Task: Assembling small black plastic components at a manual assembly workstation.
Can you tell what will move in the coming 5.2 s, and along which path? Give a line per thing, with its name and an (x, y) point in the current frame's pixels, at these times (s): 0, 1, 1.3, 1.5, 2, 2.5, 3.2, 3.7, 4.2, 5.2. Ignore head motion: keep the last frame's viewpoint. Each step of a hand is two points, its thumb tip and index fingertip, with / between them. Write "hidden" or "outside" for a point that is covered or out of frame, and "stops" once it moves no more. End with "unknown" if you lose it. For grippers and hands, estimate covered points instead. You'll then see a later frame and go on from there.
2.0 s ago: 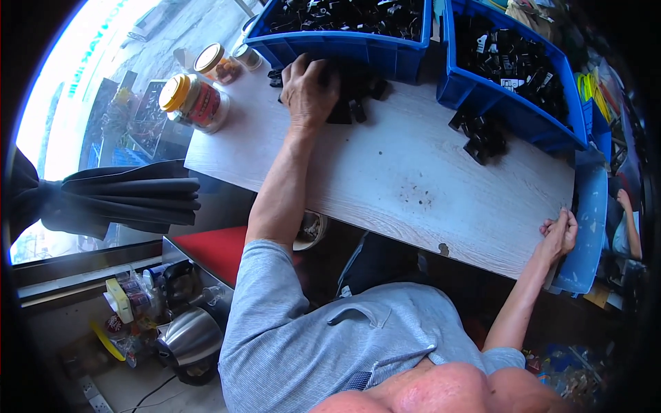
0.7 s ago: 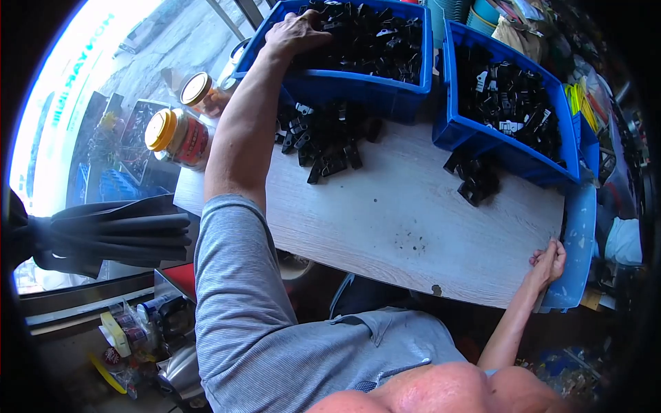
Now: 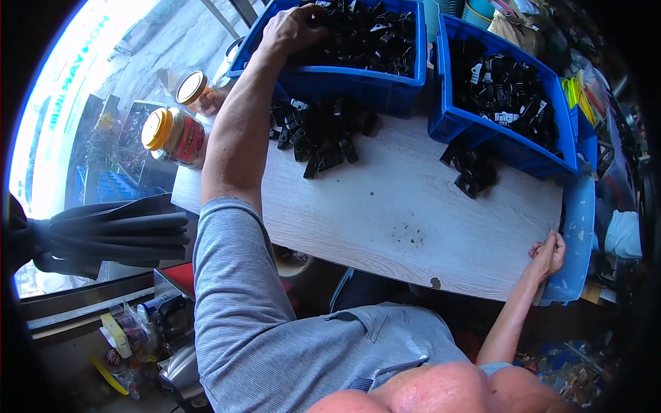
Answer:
handful of black plastic parts: (315, 21) (274, 99) hidden hidden hidden hidden hidden hidden hidden hidden
handful of black plastic parts: hidden hidden hidden hidden hidden hidden (301, 24) (271, 68) (302, 119) hidden
left hand: (324, 29)/(320, 9) (293, 88)/(271, 68) (306, 97)/(291, 76) (308, 89)/(296, 69) (319, 52)/(310, 29) (322, 53)/(322, 29) (310, 29)/(307, 17) (294, 64)/(282, 46) (314, 108)/(311, 95) (346, 52)/(344, 23)

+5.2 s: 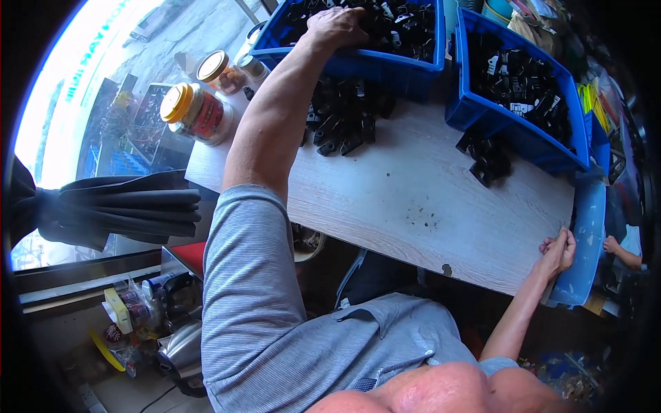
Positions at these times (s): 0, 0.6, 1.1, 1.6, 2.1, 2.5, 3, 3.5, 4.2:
handful of black plastic parts: hidden (369, 20) (323, 10) (343, 93) hidden hidden hidden hidden hidden
handful of black plastic parts: hidden hidden hidden hidden hidden hidden (371, 19) (371, 9) (342, 99)
left hand: (375, 40)/(374, 13) (374, 29)/(374, 11) (344, 12)/outside (356, 92)/(344, 69) (373, 17)/outside (387, 21)/outside (371, 29)/(372, 6) (374, 18)/(365, 4) (358, 95)/(347, 70)

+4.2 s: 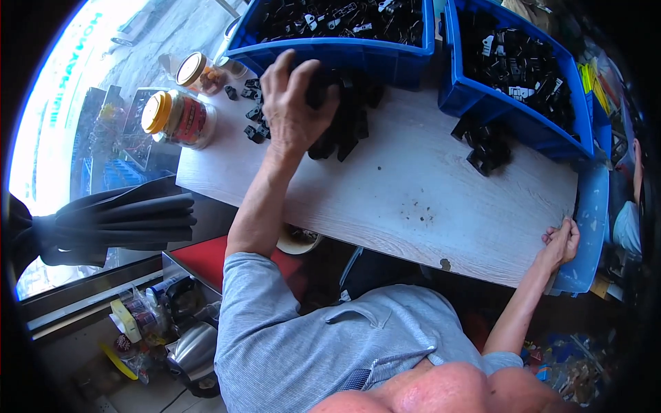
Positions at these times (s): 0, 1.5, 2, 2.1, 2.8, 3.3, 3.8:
handful of black plastic parts: hidden hidden (360, 12) (358, 7) outside (283, 46) (324, 85)
left hand: (332, 87)/(317, 61) (362, 26)/outside (354, 21)/(368, 1) (353, 17)/outside (346, 1)/outside (296, 42)/(287, 27) (343, 68)/(328, 58)

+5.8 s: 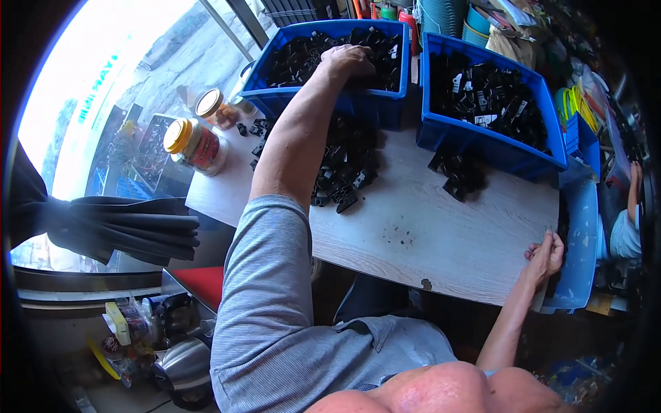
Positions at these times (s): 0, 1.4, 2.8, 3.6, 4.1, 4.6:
handful of black plastic parts: (368, 57) (309, 117) hidden hidden hidden hidden
small black plastic housing: hidden hidden (403, 190) (421, 218) (419, 214) (425, 213)
left hand: (370, 69)/(372, 54) (325, 118)/(314, 103) (398, 196)/(400, 175) (411, 215)/(410, 212) (414, 217)/(413, 209) (414, 220)/(417, 216)
right hand: (550, 231)/(549, 231) (550, 230)/(549, 231) (547, 223)/(546, 223) (544, 216)/(544, 219) (486, 193)/(493, 190) (457, 178)/(470, 172)

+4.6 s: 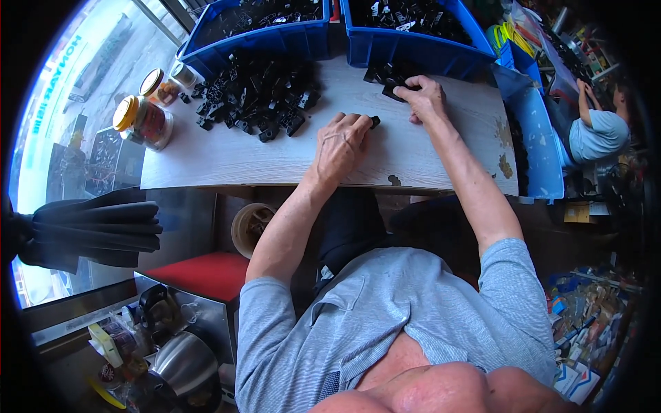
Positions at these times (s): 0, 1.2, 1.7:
small black plastic clip: (411, 87) (393, 116) (392, 120)
left hand: (364, 131)/(366, 126) (373, 120)/(381, 108) (373, 121)/(385, 111)
right hand: (395, 89)/(407, 85) (385, 124)/(385, 117) (388, 129)/(383, 117)

